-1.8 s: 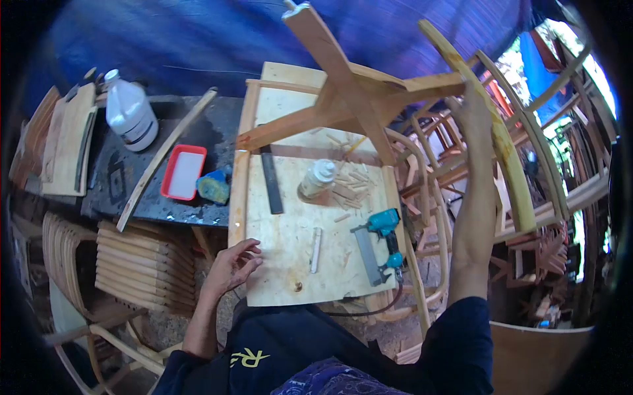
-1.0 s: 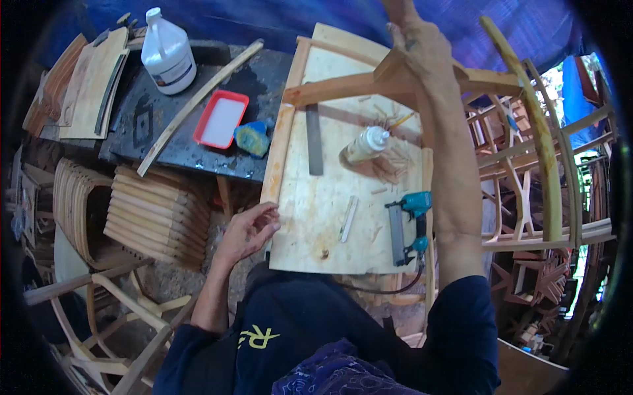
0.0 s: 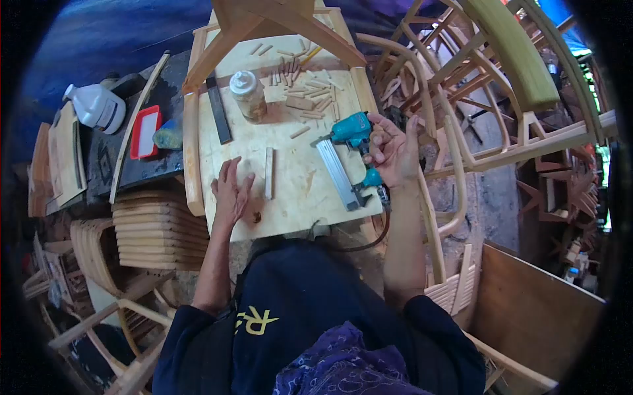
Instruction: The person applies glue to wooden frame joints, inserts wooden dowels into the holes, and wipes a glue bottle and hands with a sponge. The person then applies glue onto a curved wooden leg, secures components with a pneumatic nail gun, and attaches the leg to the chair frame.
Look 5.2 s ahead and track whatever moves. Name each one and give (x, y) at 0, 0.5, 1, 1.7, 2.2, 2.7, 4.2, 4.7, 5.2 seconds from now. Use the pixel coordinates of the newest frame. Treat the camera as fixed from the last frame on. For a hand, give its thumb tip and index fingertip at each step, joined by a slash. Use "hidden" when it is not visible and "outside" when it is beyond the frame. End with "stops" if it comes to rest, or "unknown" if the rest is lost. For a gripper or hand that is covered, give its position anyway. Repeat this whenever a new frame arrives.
blue and yellow sponge: (168, 136) (168, 136) (168, 136) (168, 136) (166, 145) (215, 149) (238, 166) stops
curved wooden chair leg: (429, 219) (429, 219) (429, 219) (429, 219) (429, 219) (429, 219) (436, 200) (341, 180) (236, 198)
left hand: (253, 179)/(240, 160) (256, 178)/(233, 158) (259, 178)/(236, 159) (256, 182)/(232, 162) (257, 190)/(237, 165) (259, 189)/(237, 165) (319, 201)/(311, 198) (337, 262)/(345, 228) (306, 315)/(308, 296)
right hand: (416, 117)/(370, 118) (353, 146)/(347, 134) (243, 168)/(235, 148) (172, 126)/(163, 115) (167, 135)/(173, 136) (221, 145)/(226, 145) (427, 253)/(432, 247) (411, 266)/(427, 257) (389, 217)/(402, 205)

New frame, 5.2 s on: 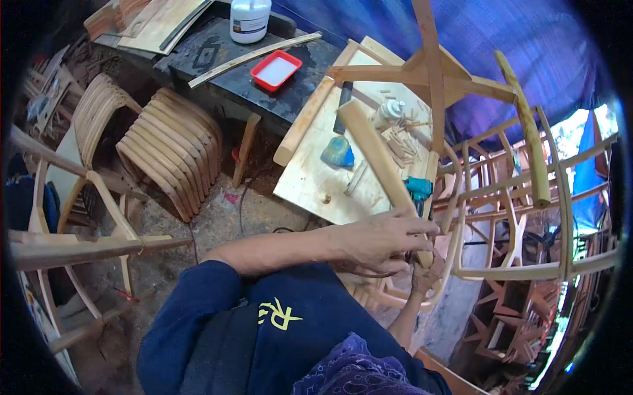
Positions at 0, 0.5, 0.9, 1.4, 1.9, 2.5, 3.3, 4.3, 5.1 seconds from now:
curved wooden chair leg: (382, 168) (395, 218) (361, 197) (296, 180) (305, 189) (287, 188) (301, 207) (288, 214) (288, 213)
small glue squeeze bottle: (387, 115) (387, 115) (387, 115) (387, 115) (379, 122) (428, 126) (408, 130) (397, 131) (395, 131)
left hand: (406, 266)/(433, 242) (352, 244)/(361, 224) (328, 258)/(330, 244) (289, 276)/(275, 252) (292, 280)/(272, 251) (289, 238)/(281, 206) (314, 215)/(314, 204) (304, 215)/(308, 207) (303, 212)/(308, 207)
right hand: (418, 255)/(432, 251) (452, 209)/(465, 195) (416, 190)/(414, 188) (393, 124)/(372, 130) (389, 126)/(377, 124) (440, 137)/(447, 117) (416, 130)/(426, 109) (407, 134)/(424, 107) (401, 133)/(422, 106)

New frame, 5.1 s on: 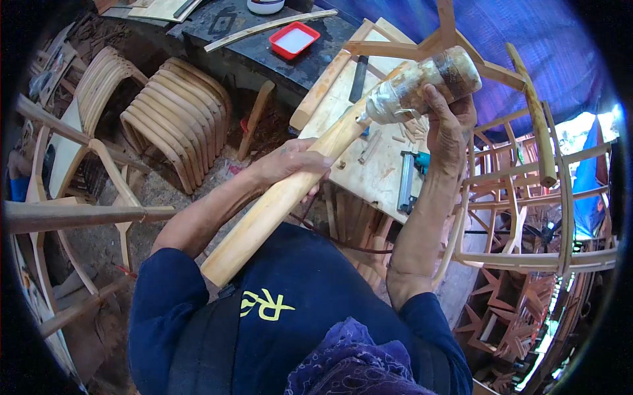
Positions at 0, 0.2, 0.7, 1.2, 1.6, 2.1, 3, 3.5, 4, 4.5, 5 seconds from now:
curved wooden chair leg: (312, 164) (312, 164) (312, 165) (312, 163) (309, 159) (304, 147) (337, 102) (337, 59) outside outside outside
small glue squeeze bottle: (423, 86) (422, 86) (420, 90) (415, 93) (418, 90) (402, 75) (402, 120) (392, 100) (393, 92) (398, 89) (398, 89)
left hand: (329, 162)/(331, 160) (329, 163)/(331, 161) (330, 163)/(332, 161) (330, 161)/(331, 159) (325, 156)/(327, 155) (317, 144)/(320, 144) (327, 89)/(347, 110) (339, 34)/(359, 48) outside outside outside
right hand: (428, 89)/(446, 69) (425, 89)/(444, 69) (424, 93)/(444, 73) (416, 97)/(435, 77) (421, 93)/(440, 75) (404, 81)/(427, 62) (413, 110)/(408, 106) (390, 94)/(377, 96) (396, 98)/(384, 110) (464, 27)/(469, 24) (447, 23)/(455, 11)

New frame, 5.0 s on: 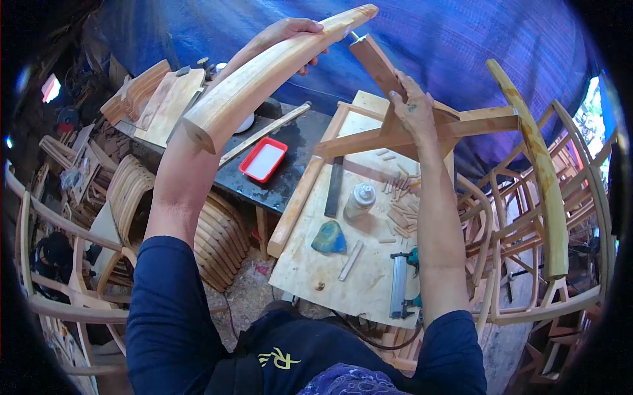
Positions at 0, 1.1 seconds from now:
right hand: (392, 92)/(396, 68) (376, 42)/(369, 37)

